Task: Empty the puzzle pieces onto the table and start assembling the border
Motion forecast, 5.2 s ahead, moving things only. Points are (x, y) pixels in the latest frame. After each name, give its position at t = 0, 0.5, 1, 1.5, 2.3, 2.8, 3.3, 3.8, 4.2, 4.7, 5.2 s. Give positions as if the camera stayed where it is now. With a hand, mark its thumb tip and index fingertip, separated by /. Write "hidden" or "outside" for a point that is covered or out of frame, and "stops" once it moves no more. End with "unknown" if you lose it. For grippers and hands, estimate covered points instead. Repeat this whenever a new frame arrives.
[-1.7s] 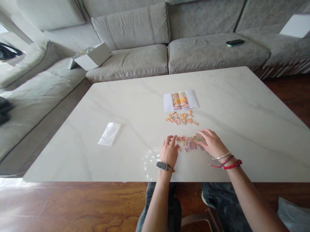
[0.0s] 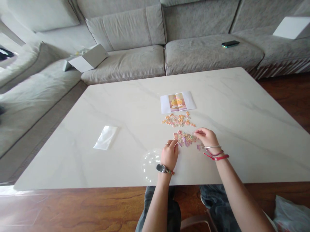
left hand: (177, 146)/(179, 142) (176, 150)/(178, 148) (174, 145)/(176, 142) (177, 144)/(180, 140) (175, 141)/(178, 134) (173, 140)/(175, 136) (174, 141)/(175, 132) (183, 145)/(183, 136) (173, 142)/(174, 134) (162, 143)/(163, 139) (166, 144)/(168, 141)
right hand: (194, 135)/(194, 135) (204, 138)/(201, 138) (199, 137)/(198, 137) (197, 137)/(196, 135) (188, 140)/(185, 137) (185, 140)/(186, 141) (199, 135)/(196, 131) (202, 137)/(199, 136) (208, 137)/(202, 133) (208, 138)/(204, 133) (202, 137)/(201, 138)

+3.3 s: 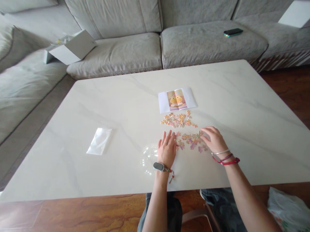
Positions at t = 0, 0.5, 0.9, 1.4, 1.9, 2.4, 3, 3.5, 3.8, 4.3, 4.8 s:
left hand: (176, 144)/(176, 134) (185, 148)/(184, 138) (174, 146)/(175, 136) (163, 146)/(163, 142) (167, 147)/(168, 143) (169, 146)/(170, 142) (167, 147)/(168, 143) (164, 147)/(165, 143) (168, 146)/(169, 142) (172, 151)/(174, 147) (176, 151)/(178, 147)
right hand: (201, 136)/(198, 132) (205, 139)/(201, 138) (211, 139)/(205, 134) (211, 140)/(207, 135) (205, 139)/(204, 140) (208, 140)/(205, 138) (199, 139)/(198, 137) (200, 157)/(198, 159) (200, 158)/(197, 159) (203, 161)/(199, 161) (205, 157)/(197, 152)

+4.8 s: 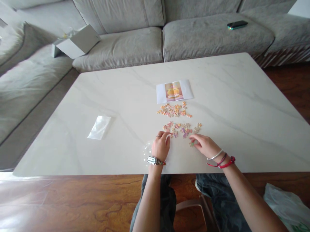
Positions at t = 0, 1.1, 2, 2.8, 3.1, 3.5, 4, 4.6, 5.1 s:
left hand: (169, 138)/(171, 135) (192, 145)/(190, 145) (190, 155)/(194, 146) (184, 147)/(191, 144) (173, 138)/(177, 136) (191, 147)/(193, 144) (182, 140)/(183, 134) (182, 144)/(183, 141) (183, 145)/(185, 140)
right hand: (197, 145)/(189, 140) (195, 146)/(193, 145) (196, 146)/(194, 147) (206, 132)/(202, 127) (199, 132)/(196, 129) (206, 135)/(203, 133) (200, 138)/(198, 134) (190, 142)/(186, 140) (190, 145)/(187, 145)

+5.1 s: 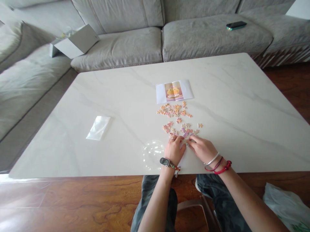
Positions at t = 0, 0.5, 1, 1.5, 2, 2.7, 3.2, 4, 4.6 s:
left hand: (184, 145)/(185, 140) (184, 149)/(187, 143) (184, 144)/(184, 142) (184, 143)/(184, 143) (183, 140)/(185, 140) (184, 142)/(185, 140) (181, 142)/(181, 143) (184, 144)/(184, 146) (185, 146)/(185, 147)
right hand: (190, 145)/(187, 145) (190, 146)/(185, 146) (190, 144)/(186, 144) (189, 146)/(186, 145) (190, 145)/(185, 138) (188, 143)/(186, 140) (190, 144)/(185, 143) (190, 146)/(186, 146) (192, 149)/(186, 147)

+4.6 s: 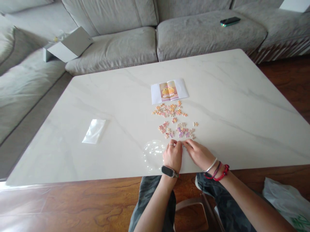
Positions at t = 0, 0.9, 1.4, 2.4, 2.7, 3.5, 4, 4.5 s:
left hand: (181, 146)/(182, 146) (179, 148)/(181, 143) (181, 146)/(180, 144) (182, 150)/(184, 141) (182, 149)/(184, 137) (181, 146)/(179, 134) (179, 144)/(179, 130) (169, 137)/(168, 128)
right hand: (188, 149)/(182, 146) (192, 149)/(182, 144) (188, 148)/(181, 145) (189, 147)/(182, 144) (190, 147)/(182, 144) (191, 147)/(183, 144) (190, 143)/(187, 139) (196, 133)/(195, 133)

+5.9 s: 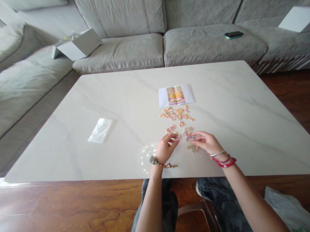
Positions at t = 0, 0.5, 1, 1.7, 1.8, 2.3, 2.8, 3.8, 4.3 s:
left hand: (178, 142)/(178, 138) (184, 150)/(185, 147) (184, 150)/(186, 148) (186, 150)/(185, 147) (186, 150)/(185, 147) (186, 150)/(186, 148) (186, 149)/(187, 149) (183, 148)/(185, 142) (186, 149)/(185, 146)
right hand: (193, 142)/(192, 138) (192, 147)/(187, 146) (191, 148)/(188, 149) (190, 147)/(188, 149) (190, 147)/(188, 149) (190, 148)/(187, 149) (190, 151)/(187, 151) (205, 137)/(203, 136) (192, 146)/(190, 146)

